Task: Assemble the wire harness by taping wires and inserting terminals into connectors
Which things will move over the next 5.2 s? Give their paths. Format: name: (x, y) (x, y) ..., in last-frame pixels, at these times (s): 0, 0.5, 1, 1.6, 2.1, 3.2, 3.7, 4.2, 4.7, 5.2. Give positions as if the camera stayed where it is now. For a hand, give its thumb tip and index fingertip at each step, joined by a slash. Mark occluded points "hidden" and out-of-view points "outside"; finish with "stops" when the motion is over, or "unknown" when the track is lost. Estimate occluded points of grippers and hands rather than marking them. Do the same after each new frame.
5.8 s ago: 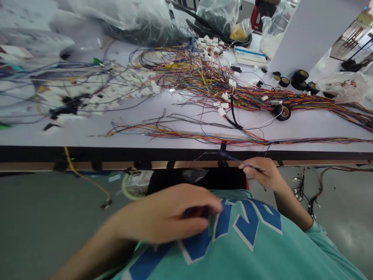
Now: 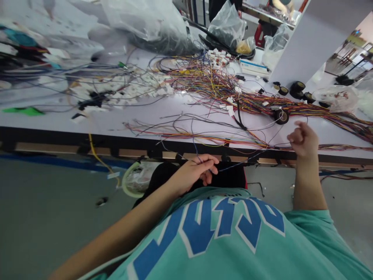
multicolored wire harness with black taped branch: (237, 142) (234, 144) (235, 144) (235, 142) (235, 142) (230, 142) (218, 140) (215, 140) (221, 142) (223, 143)
left hand: (218, 163)/(218, 163) (187, 148)/(187, 155) (187, 145)/(190, 164) (188, 141)/(181, 174) (190, 140)/(185, 169) (192, 132)/(200, 137) (165, 124)/(174, 118) (157, 129)/(173, 141) (153, 129)/(169, 133) (149, 121)/(166, 123)
right hand: (300, 122)/(301, 126) (336, 126)/(335, 120) (204, 176)/(205, 175) (259, 142)/(257, 145) (261, 144)/(258, 144) (215, 126)/(216, 137) (179, 127)/(195, 141) (182, 131)/(190, 136) (202, 110)/(205, 110) (187, 138)/(192, 147)

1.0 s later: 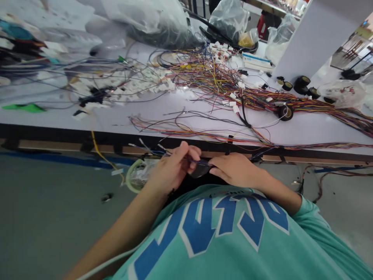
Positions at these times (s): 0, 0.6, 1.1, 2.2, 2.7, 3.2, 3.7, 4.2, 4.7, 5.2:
multicolored wire harness with black taped branch: (240, 141) (239, 140) (238, 139) (234, 139) (223, 137) (220, 137) (226, 139) (228, 140) (228, 139) (235, 141)
left hand: (192, 142)/(195, 161) (193, 138)/(186, 171) (194, 137)/(190, 166) (195, 129)/(204, 134) (169, 121)/(178, 115) (162, 126)/(177, 139) (157, 125)/(173, 130) (153, 117)/(170, 120) (158, 128)/(162, 124) (165, 131)/(164, 136)
right hand: (208, 173)/(209, 172) (263, 139)/(261, 142) (264, 141)/(262, 141) (220, 123)/(220, 134) (183, 124)/(199, 138) (186, 127)/(194, 133) (206, 106)/(208, 107) (191, 135)/(195, 145) (190, 132)/(190, 141) (188, 135)/(189, 142)

